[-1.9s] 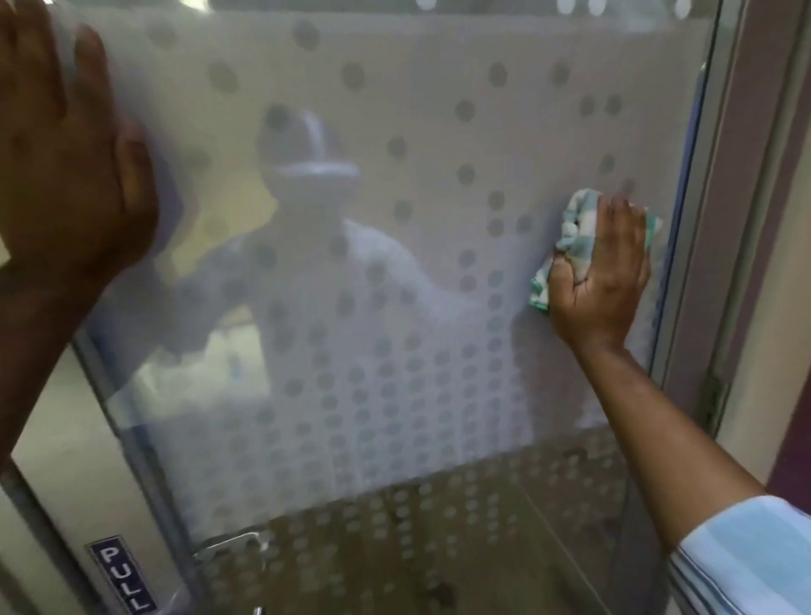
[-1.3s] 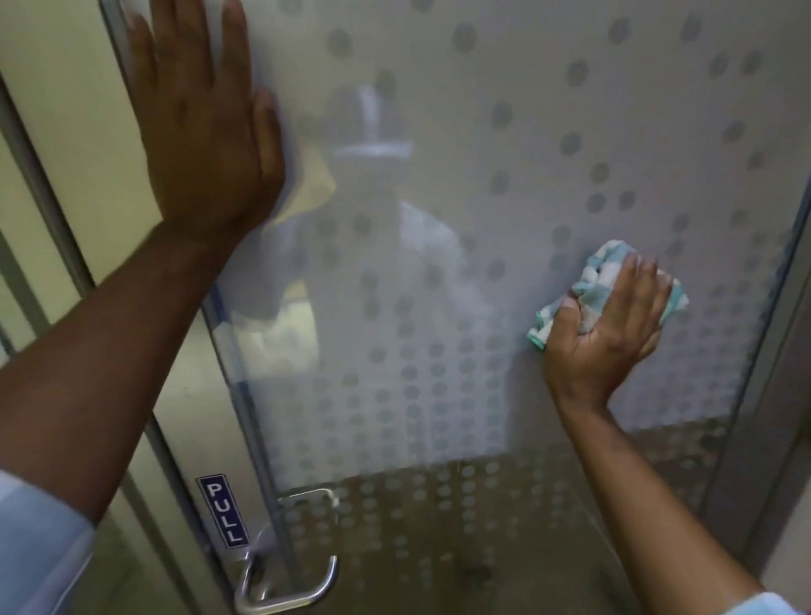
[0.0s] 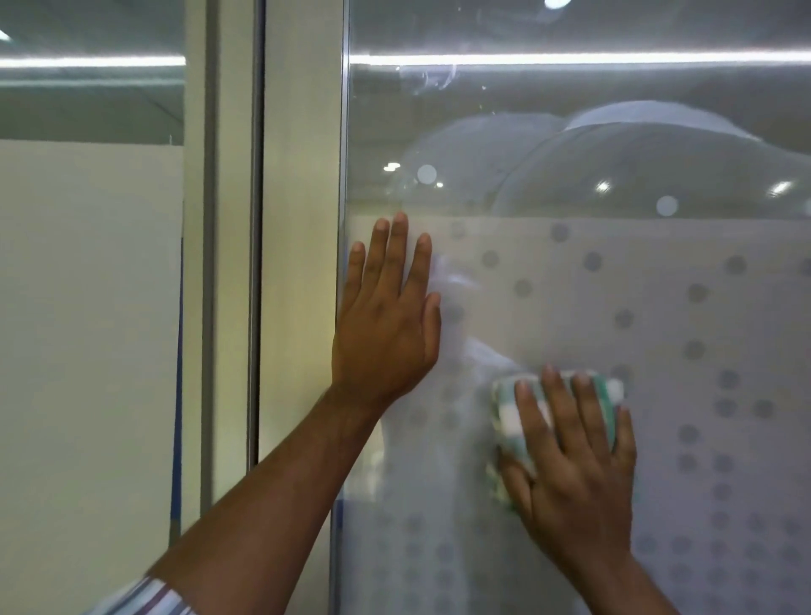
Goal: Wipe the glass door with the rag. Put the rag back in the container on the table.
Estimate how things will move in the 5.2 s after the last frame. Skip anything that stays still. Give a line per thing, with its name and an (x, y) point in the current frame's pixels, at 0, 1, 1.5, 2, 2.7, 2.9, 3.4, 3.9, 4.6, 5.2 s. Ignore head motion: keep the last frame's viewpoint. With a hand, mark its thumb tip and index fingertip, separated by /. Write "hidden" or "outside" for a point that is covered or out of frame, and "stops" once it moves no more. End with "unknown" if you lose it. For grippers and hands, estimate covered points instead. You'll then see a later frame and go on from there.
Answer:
green and white striped rag: (553, 425) (657, 213) outside outside (789, 529) (805, 579) outside hidden hidden hidden
left hand: (429, 288)/(410, 231) (430, 289)/(407, 232) (612, 289)/(592, 214) (656, 306)/(638, 232) (698, 467)/(663, 392) (731, 597)/(719, 539) outside unknown
right hand: (510, 443)/(526, 384) (623, 222)/(646, 157) (810, 239)/outside outside (753, 530)/(770, 475) (804, 573)/(795, 511) outside outside unknown

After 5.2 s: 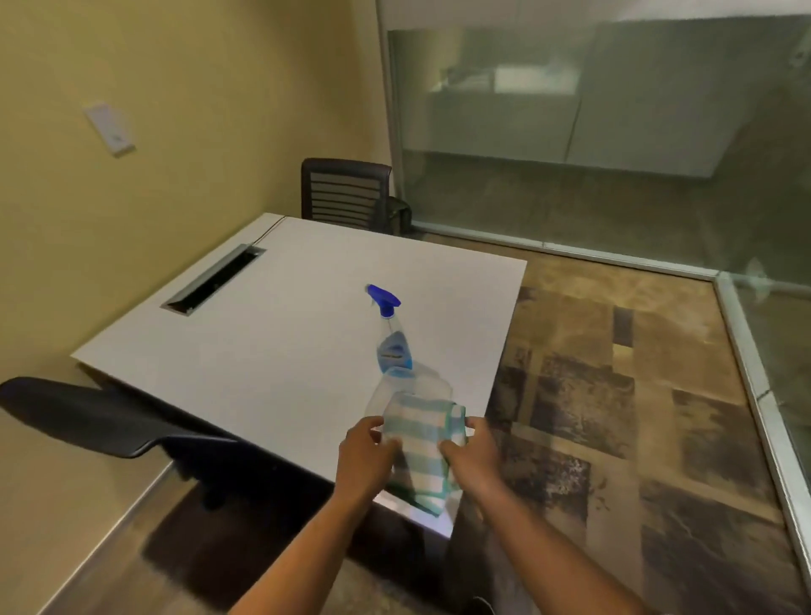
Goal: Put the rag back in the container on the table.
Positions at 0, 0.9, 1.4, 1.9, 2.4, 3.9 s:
green and white striped rag: (422, 450) (403, 437) (402, 439) (396, 445) (393, 443) (396, 450)
left hand: (393, 439)/(386, 422) (396, 443)/(397, 426) (386, 480)/(402, 448) (387, 467)/(405, 432) (385, 483)/(405, 445) (391, 330)/(389, 318)
right hand: (445, 444)/(458, 422) (411, 440)/(418, 412) (382, 469)/(394, 460) (413, 430)/(426, 410) (394, 452)/(403, 426) (384, 317)/(401, 306)

